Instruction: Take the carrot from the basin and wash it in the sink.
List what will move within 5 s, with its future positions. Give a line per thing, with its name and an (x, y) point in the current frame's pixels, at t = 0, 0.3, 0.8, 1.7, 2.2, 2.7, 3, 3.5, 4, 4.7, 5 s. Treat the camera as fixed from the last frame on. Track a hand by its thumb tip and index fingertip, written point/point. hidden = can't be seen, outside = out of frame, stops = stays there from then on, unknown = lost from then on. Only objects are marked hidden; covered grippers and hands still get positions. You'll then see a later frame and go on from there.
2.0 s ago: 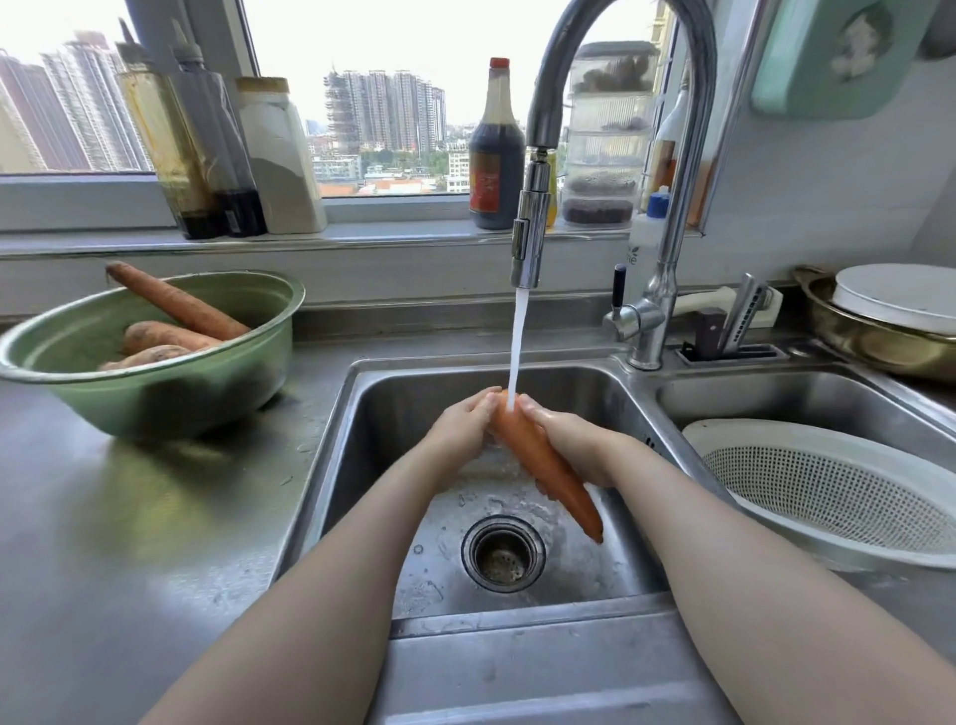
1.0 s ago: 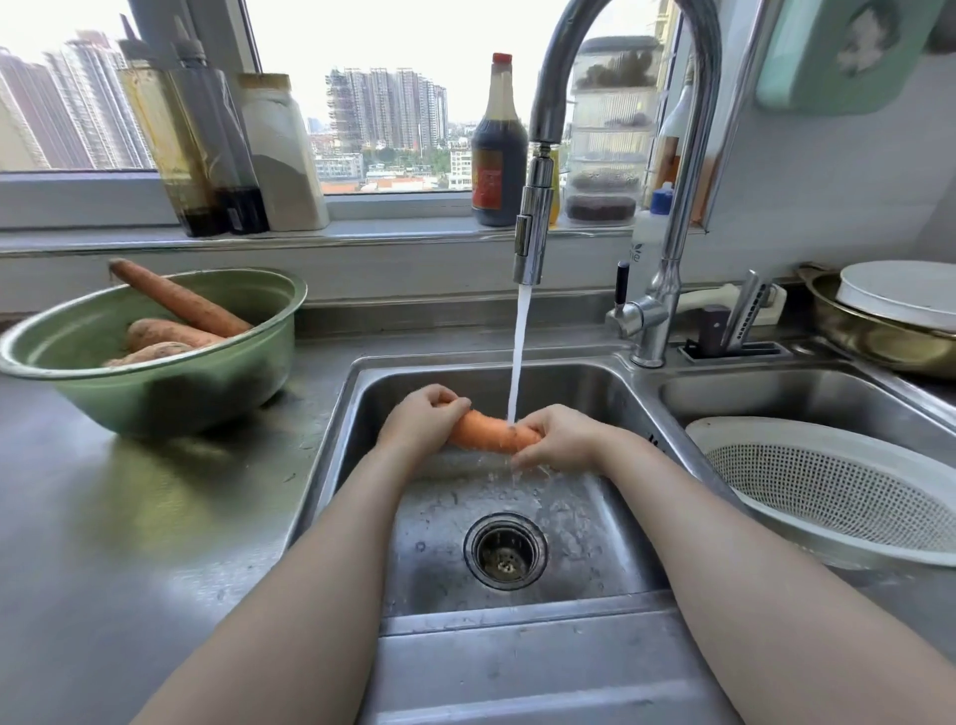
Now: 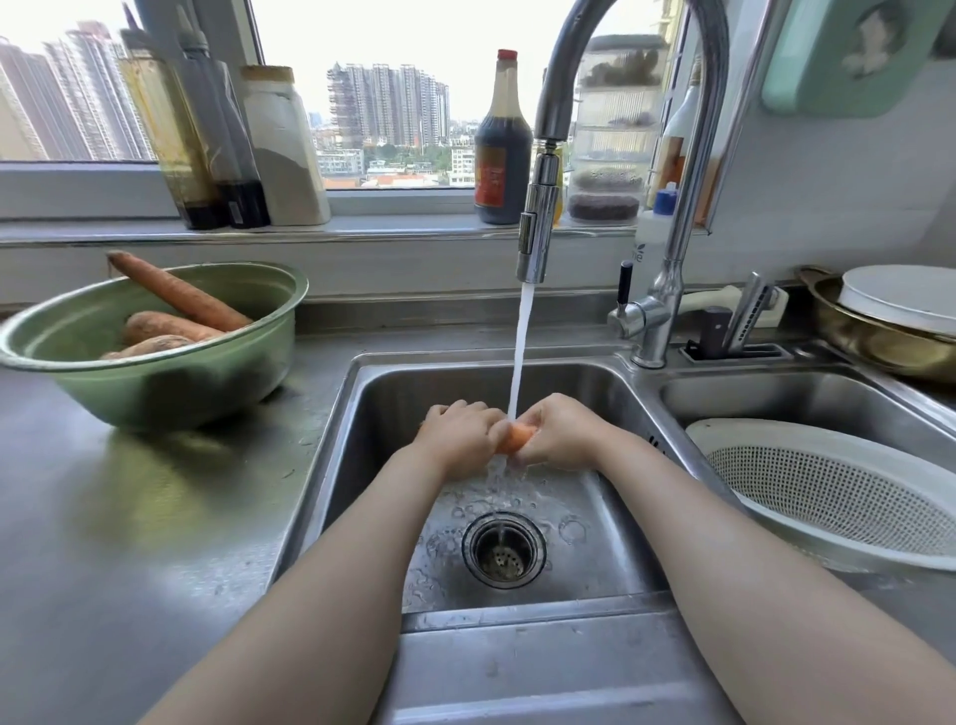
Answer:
orange carrot: (515, 435) (516, 433) (506, 435) (500, 416) (503, 422) (520, 441) (505, 438) (529, 442) stops
left hand: (499, 418)/(501, 433) (500, 416)/(498, 436) (497, 457)/(493, 423) (497, 435)/(496, 399) (527, 439)/(493, 413) (491, 376)/(495, 375) (471, 368)/(482, 369) (499, 372)/(498, 373) (495, 377)/(496, 376) (487, 381)/(497, 378) (481, 379)/(494, 380)
right hand: (512, 468)/(522, 459) (513, 465)/(527, 455) (503, 454)/(514, 449) (518, 402)/(511, 415) (496, 401)/(495, 409) (500, 384)/(478, 414) (492, 407)/(473, 414) (496, 378)/(491, 424) (507, 387)/(492, 422) (508, 395)/(494, 424) (499, 392)/(487, 424)

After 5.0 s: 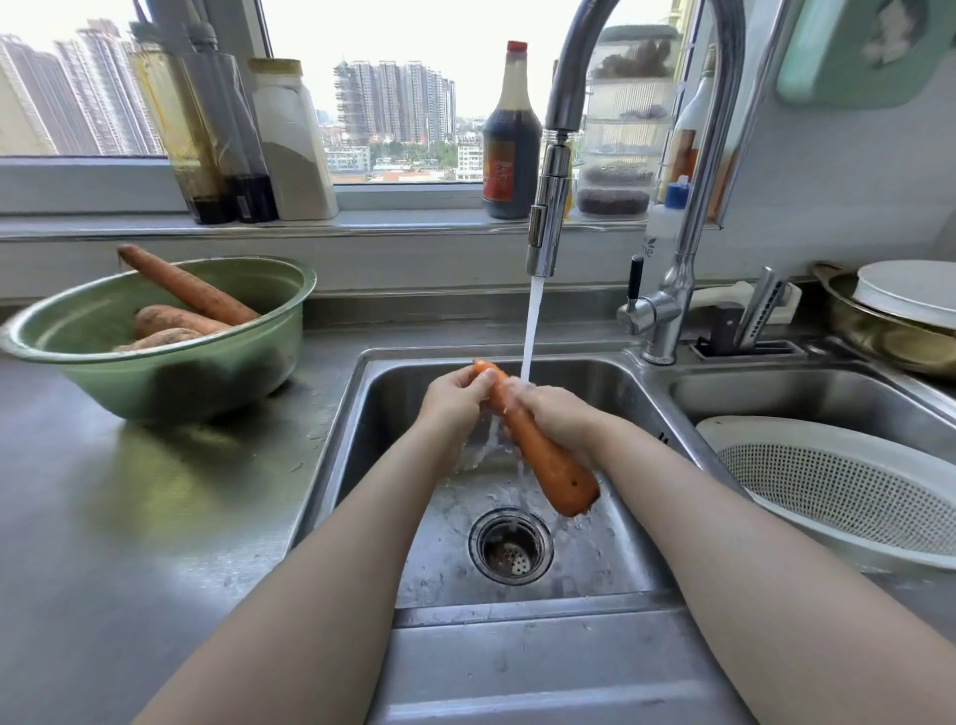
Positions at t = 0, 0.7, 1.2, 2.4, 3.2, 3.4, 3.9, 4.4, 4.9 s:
orange carrot: (539, 442) (546, 443) (543, 437) (544, 438) (527, 434) (514, 433) (539, 428) stops
left hand: (489, 374)/(502, 376) (501, 373)/(504, 368) (499, 367)/(500, 362) (503, 368)/(505, 364) (483, 365)/(496, 367) (472, 362)/(500, 366) (509, 367)/(518, 371) (508, 378)/(519, 383) (513, 370)/(522, 372)
right hand: (508, 388)/(495, 420) (524, 381)/(503, 413) (518, 366)/(498, 415) (510, 363)/(497, 413) (508, 379)/(491, 394) (493, 422)/(476, 415) (527, 372)/(508, 400) (523, 376)/(503, 409) (531, 371)/(507, 412)

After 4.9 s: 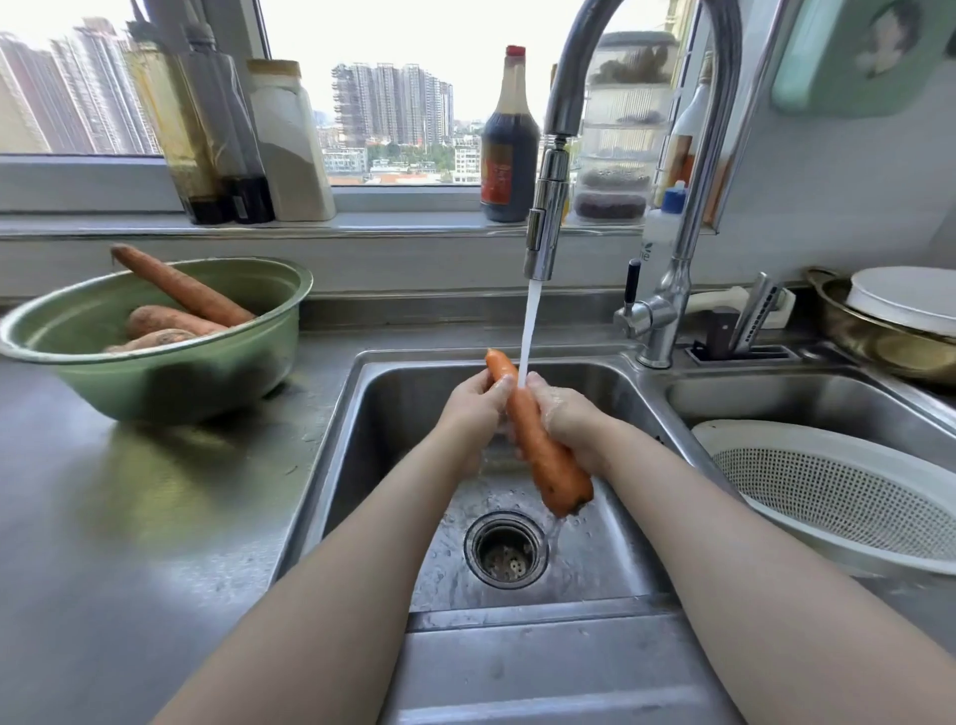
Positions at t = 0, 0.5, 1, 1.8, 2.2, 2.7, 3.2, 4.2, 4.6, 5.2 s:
orange carrot: (539, 437) (530, 443) (519, 437) (542, 474) (550, 472) (548, 471) (542, 474) (555, 489) (574, 481) (555, 479)
left hand: (511, 373)/(519, 375) (498, 385)/(514, 389) (488, 386)/(502, 387) (477, 382)/(500, 399) (506, 389)/(514, 397) (527, 399)/(534, 393) (500, 393)/(514, 395) (519, 417)/(530, 409) (512, 405)/(528, 421) (502, 413)/(519, 404)
right hand: (528, 375)/(505, 416) (509, 388)/(498, 431) (498, 406)/(495, 430) (509, 403)/(505, 461) (498, 419)/(506, 460) (513, 465)/(506, 456) (503, 408)/(502, 454) (516, 445)/(510, 458) (516, 403)/(528, 468) (509, 409)/(507, 449)

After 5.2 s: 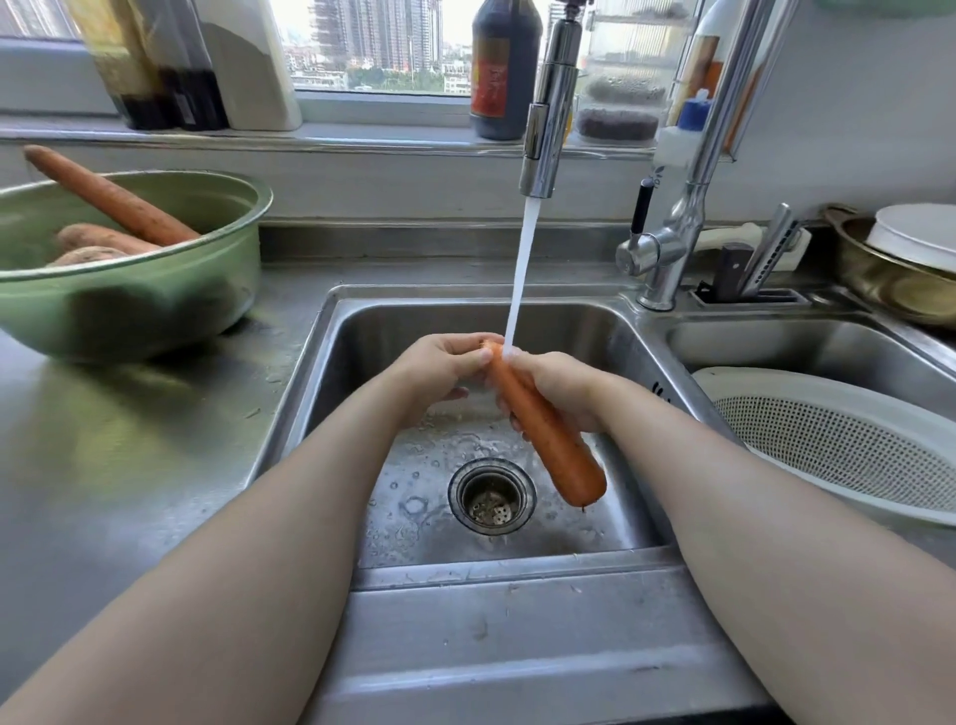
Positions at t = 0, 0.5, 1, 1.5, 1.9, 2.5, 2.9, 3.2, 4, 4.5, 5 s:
orange carrot: (545, 426) (544, 424) (550, 423) (555, 424) (516, 423) (515, 421) (528, 408) (515, 407) (509, 399) (484, 385) (477, 388)
left hand: (490, 354)/(509, 345) (486, 351)/(501, 344) (489, 354)/(497, 343) (495, 353)/(506, 348) (470, 337)/(483, 335) (459, 329)/(472, 331) (480, 334)/(486, 333) (454, 316)/(467, 338) (470, 343)/(466, 325) (498, 404)/(490, 392) (513, 411)/(510, 382)
right hand: (497, 351)/(494, 394) (501, 351)/(496, 391) (503, 334)/(493, 378) (504, 326)/(500, 393) (491, 372)/(476, 399) (481, 370)/(473, 390) (500, 353)/(491, 392) (478, 343)/(474, 388) (497, 366)/(494, 411) (510, 354)/(505, 358) (499, 327)/(525, 323)

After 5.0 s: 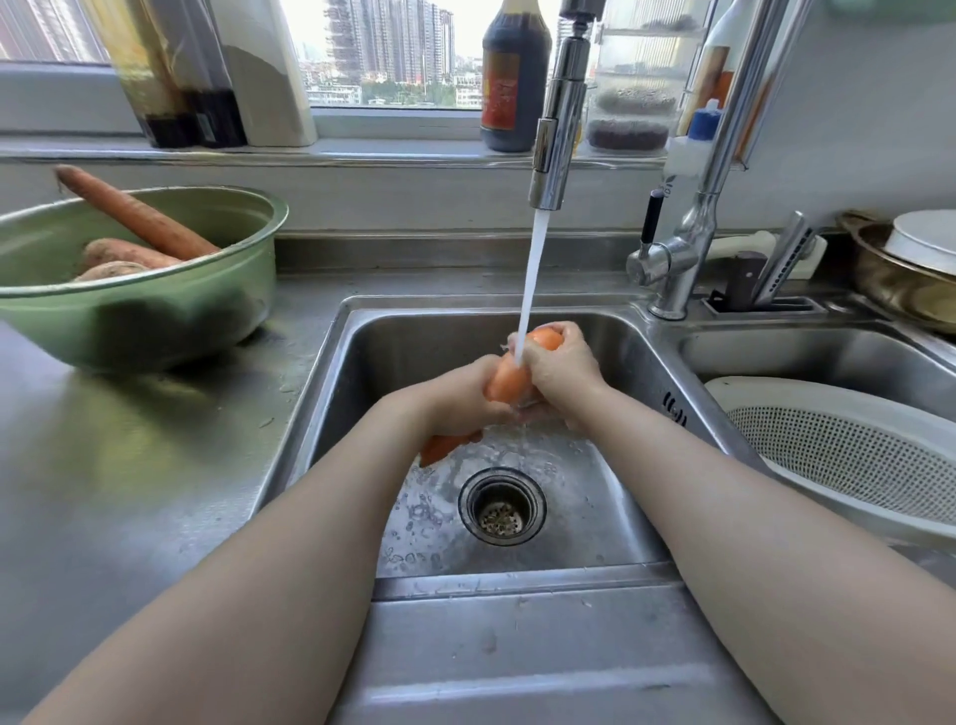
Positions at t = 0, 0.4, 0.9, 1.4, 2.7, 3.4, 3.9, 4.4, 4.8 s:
orange carrot: (487, 398) (484, 406) (480, 409) (474, 404) (472, 411) (516, 423) (524, 432) (524, 429) (514, 419)
left hand: (523, 421)/(521, 391) (517, 418)/(510, 411) (515, 417)/(501, 418) (505, 410)/(493, 397) (516, 427)/(501, 383) (495, 376)/(499, 357) (516, 371)/(516, 370) (513, 369)/(513, 369) (502, 348)/(501, 353)
right hand: (509, 337)/(536, 333) (503, 359)/(519, 342) (509, 363)/(516, 345) (496, 356)/(514, 339) (514, 354)/(492, 364) (504, 413)/(496, 380) (510, 411)/(505, 391) (509, 411)/(505, 389) (510, 399)/(496, 372)

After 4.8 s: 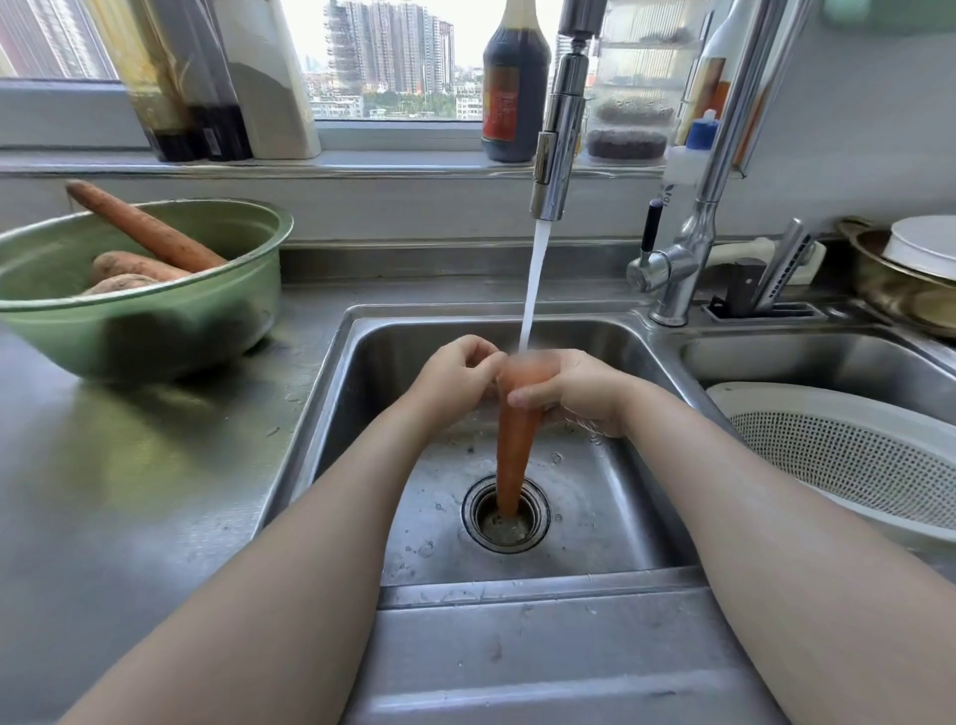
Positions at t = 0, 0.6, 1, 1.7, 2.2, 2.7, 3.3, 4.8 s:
orange carrot: (517, 426) (503, 439) (494, 432) (494, 433) (489, 445) (481, 443) (484, 436) (497, 421)
left hand: (505, 356)/(503, 361) (517, 382)/(522, 386) (521, 408)/(520, 386) (523, 402)/(523, 387) (523, 395)/(507, 377) (517, 399)/(511, 376) (531, 411)/(516, 379) (516, 386)/(515, 360)
right hand: (513, 406)/(499, 380) (510, 377)/(488, 380) (523, 369)/(496, 375) (522, 376)/(500, 376) (518, 382)/(500, 373) (516, 388)/(496, 377) (519, 367)/(515, 360) (519, 366)/(505, 365)

